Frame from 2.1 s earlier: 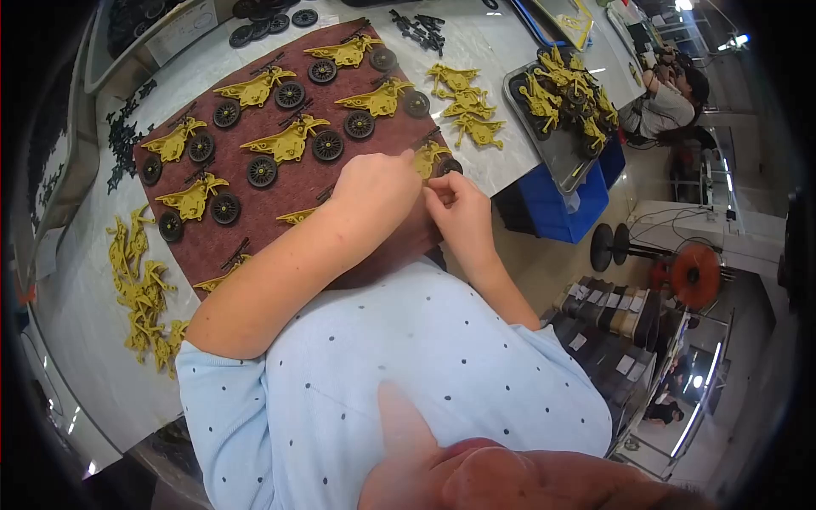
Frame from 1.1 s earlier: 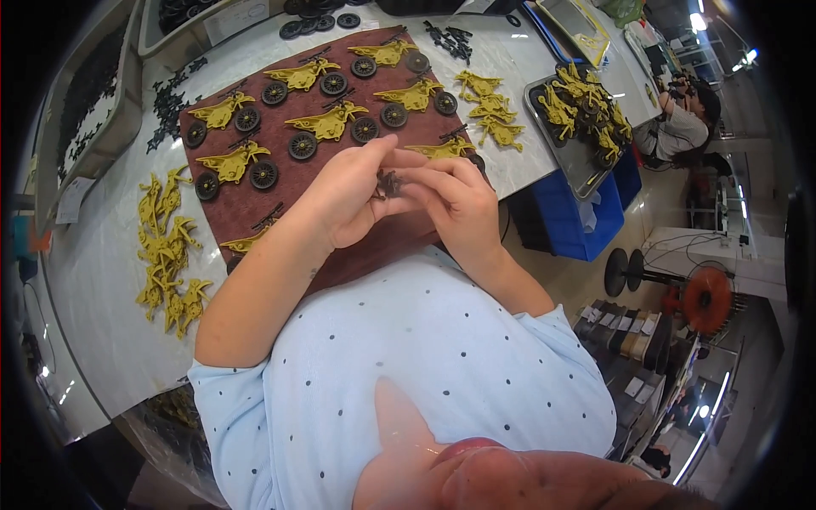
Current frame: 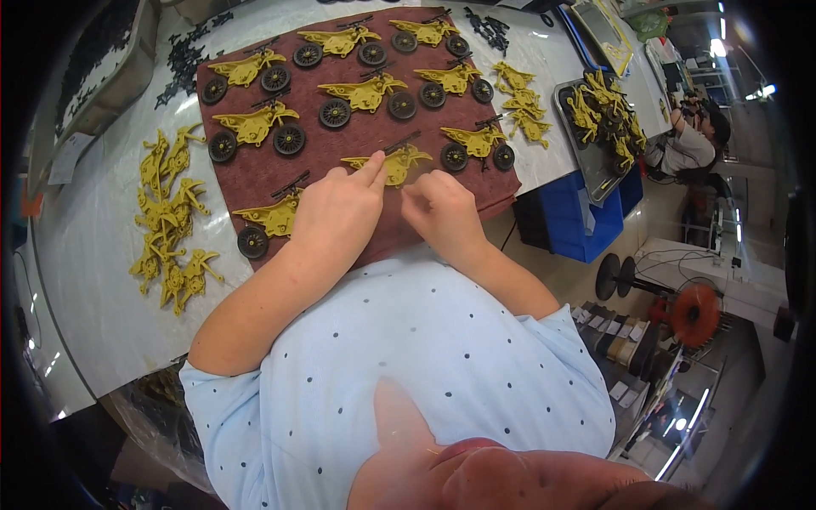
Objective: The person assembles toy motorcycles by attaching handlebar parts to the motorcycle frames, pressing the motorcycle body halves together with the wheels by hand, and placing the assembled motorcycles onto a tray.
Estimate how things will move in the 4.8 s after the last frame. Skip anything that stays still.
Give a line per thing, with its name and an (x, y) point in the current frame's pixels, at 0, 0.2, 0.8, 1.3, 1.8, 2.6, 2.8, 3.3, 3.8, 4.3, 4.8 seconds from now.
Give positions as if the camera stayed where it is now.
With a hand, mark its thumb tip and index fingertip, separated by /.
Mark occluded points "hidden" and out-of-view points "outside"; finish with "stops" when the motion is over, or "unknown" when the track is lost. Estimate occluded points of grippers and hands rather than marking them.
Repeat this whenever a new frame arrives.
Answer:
bunch of small black plastic parts: hidden hidden hidden hidden (352, 178) (300, 219) (287, 226) hidden hidden hidden hidden
left hand: (362, 197)/(378, 169) (365, 198)/(379, 170) (368, 195)/(381, 172) (365, 191)/(378, 172) (352, 133)/(373, 127) (287, 172)/(317, 171) (281, 182)/(300, 179) (263, 248)/(269, 218) (265, 244)/(276, 212) (270, 236)/(277, 215) (276, 247)/(276, 220)
right hand: (406, 198)/(416, 195) (405, 201)/(413, 198) (401, 200)/(409, 197) (399, 189)/(411, 189) (406, 183)/(402, 155) (314, 219)/(307, 196) (308, 227)/(296, 207) (313, 237)/(313, 229) (308, 238)/(316, 233) (310, 231)/(317, 224) (312, 238)/(320, 230)

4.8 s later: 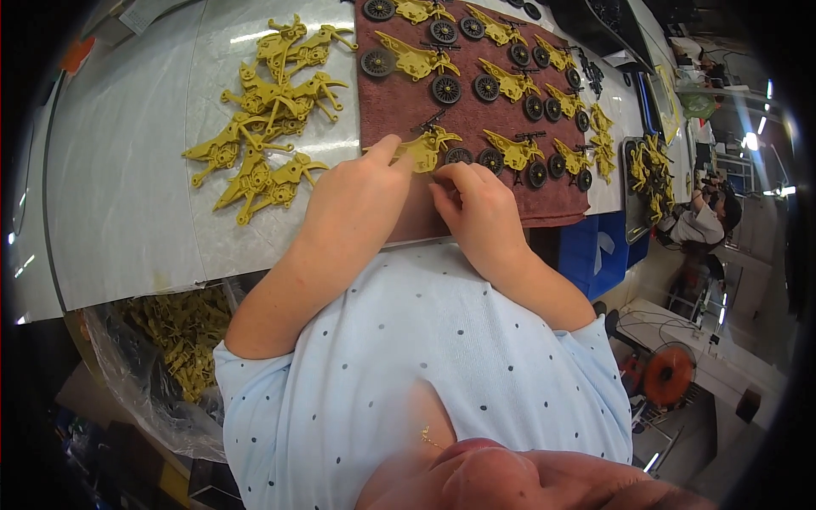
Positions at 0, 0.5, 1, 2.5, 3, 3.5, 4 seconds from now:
left hand: (391, 184)/(400, 158) (401, 187)/(401, 165) (421, 122)/(418, 118) (396, 74)/(406, 61) (403, 71)/(400, 57) (388, 69)/(407, 59) (389, 65)/(398, 57)
right hand: (436, 188)/(448, 183) (429, 181)/(437, 183) (445, 170)/(450, 168) (424, 85)/(428, 89) (407, 69)/(419, 76) (430, 73)/(437, 89) (398, 93)/(404, 79)

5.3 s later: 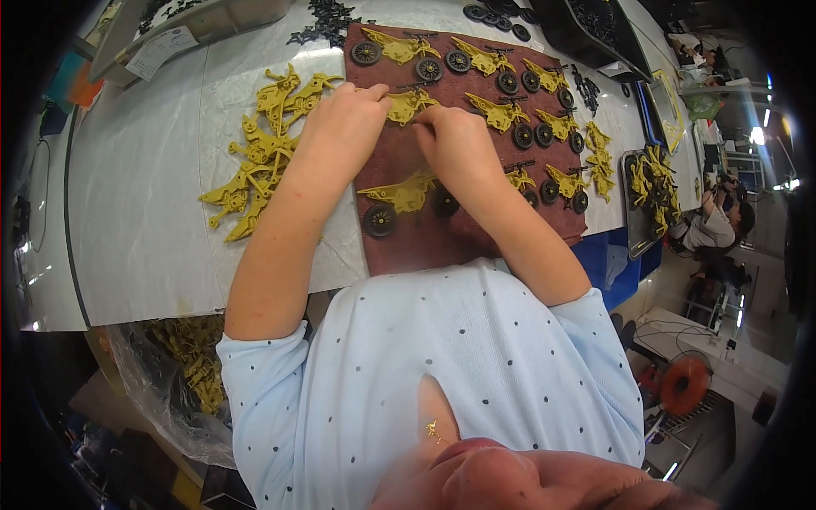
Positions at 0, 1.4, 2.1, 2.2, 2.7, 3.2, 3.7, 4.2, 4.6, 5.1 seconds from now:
left hand: (368, 116)/(383, 96) (380, 115)/(379, 115) (374, 70)/(399, 55) (385, 60)/(406, 52) (462, 81)/(495, 97) (467, 97)/(489, 91) (466, 129)/(479, 112) (471, 132)/(478, 116) (471, 137)/(476, 121) (463, 133)/(472, 117)
right hand: (420, 127)/(424, 126) (405, 121)/(420, 142) (472, 96)/(472, 107) (483, 99)/(478, 100) (481, 147)/(490, 107) (525, 132)/(524, 123) (502, 138)/(505, 137) (503, 139)/(506, 138) (494, 142)/(498, 141) (497, 143)/(498, 138)

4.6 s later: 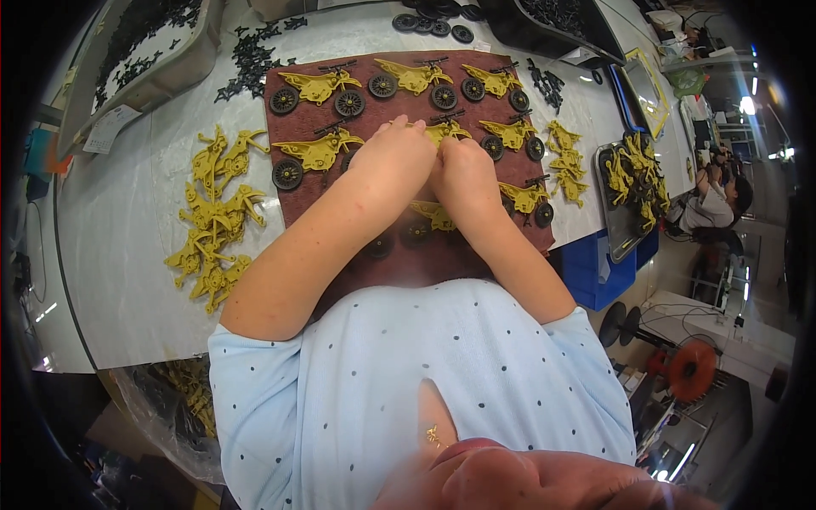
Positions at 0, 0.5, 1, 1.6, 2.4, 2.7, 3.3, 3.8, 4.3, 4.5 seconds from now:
left hand: (409, 162)/(416, 143) (401, 160)/(412, 139) (409, 153)/(412, 142) (412, 168)/(414, 156) (408, 166)/(417, 143) (408, 169)/(413, 146) (390, 139)/(437, 114) (479, 147)/(475, 95) (414, 134)/(419, 122) (415, 139)/(421, 123)
right hand: (437, 163)/(443, 161) (439, 164)/(440, 159) (449, 157)/(451, 155) (452, 159)/(455, 157) (444, 156)/(449, 159) (450, 153)/(459, 162) (469, 136)/(472, 140) (494, 154)/(486, 130) (548, 140)/(547, 128) (537, 144)/(535, 132)

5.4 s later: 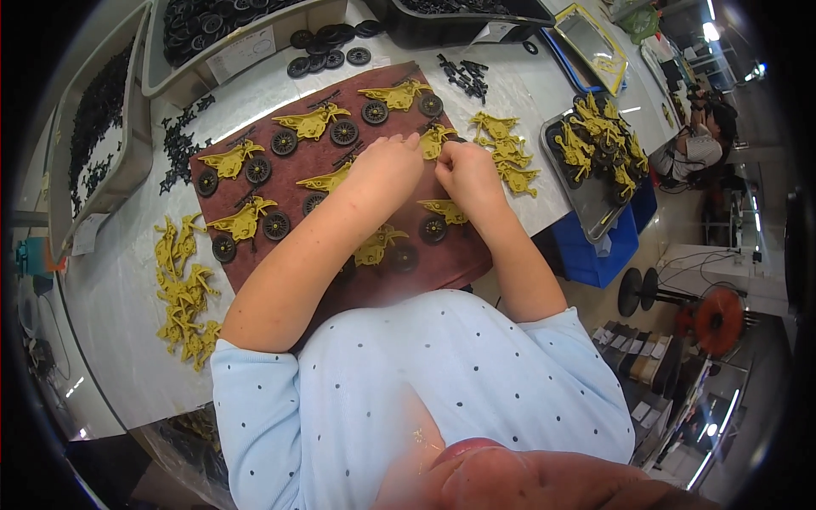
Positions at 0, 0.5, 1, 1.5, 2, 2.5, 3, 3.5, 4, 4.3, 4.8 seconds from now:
left hand: (401, 167)/(416, 147) (404, 171)/(413, 155) (407, 153)/(412, 146) (403, 100)/(419, 79) (388, 82)/(403, 81) (366, 119)/(393, 98) (370, 120)/(391, 104) (373, 115)/(389, 107) (395, 99)/(392, 97) (397, 97)/(395, 94) (403, 98)/(401, 90)
right hand: (442, 163)/(445, 161) (444, 159)/(448, 160) (445, 158)/(446, 160) (434, 124)/(427, 106) (419, 111)/(416, 102) (425, 104)/(425, 103) (416, 108)/(419, 107) (417, 106)/(420, 106) (422, 109)/(426, 105) (419, 107)/(423, 107) (416, 105)/(427, 109)

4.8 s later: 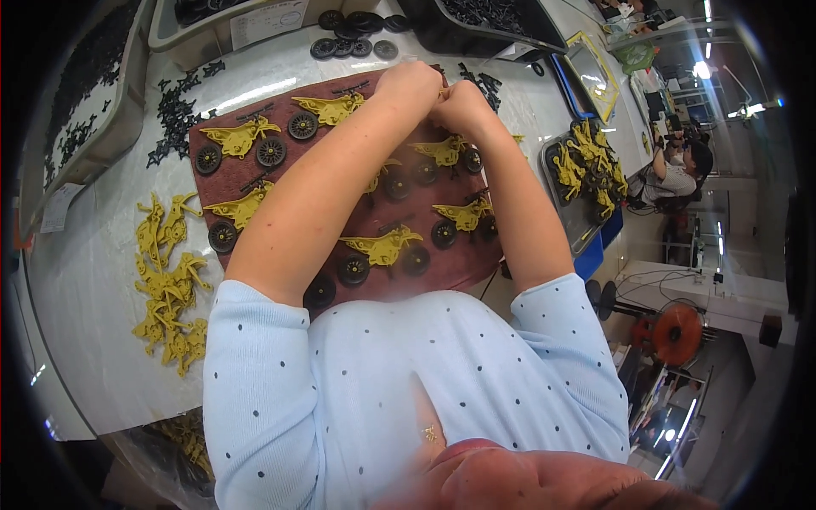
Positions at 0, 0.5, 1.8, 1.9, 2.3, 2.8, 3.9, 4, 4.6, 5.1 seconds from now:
small black plastic part: hidden hidden hidden hidden hidden hidden (255, 81) (289, 74) hidden hidden
left hand: (418, 100)/(416, 92) (412, 101)/(408, 92) (171, 95)/(166, 98) (171, 94)/(167, 97) (190, 103)/(190, 97) (206, 104)/(205, 96) (253, 90)/(246, 86) (287, 84)/(279, 80) (308, 102)/(313, 90) (310, 118)/(323, 113)
right hand: (427, 109)/(436, 114) (427, 108)/(438, 120) (412, 121)/(416, 120) (407, 122)/(412, 121) (403, 128)/(408, 126) (379, 128)/(385, 126) (363, 116)/(365, 104) (343, 110)/(345, 94) (354, 115)/(352, 110) (354, 117)/(354, 117)

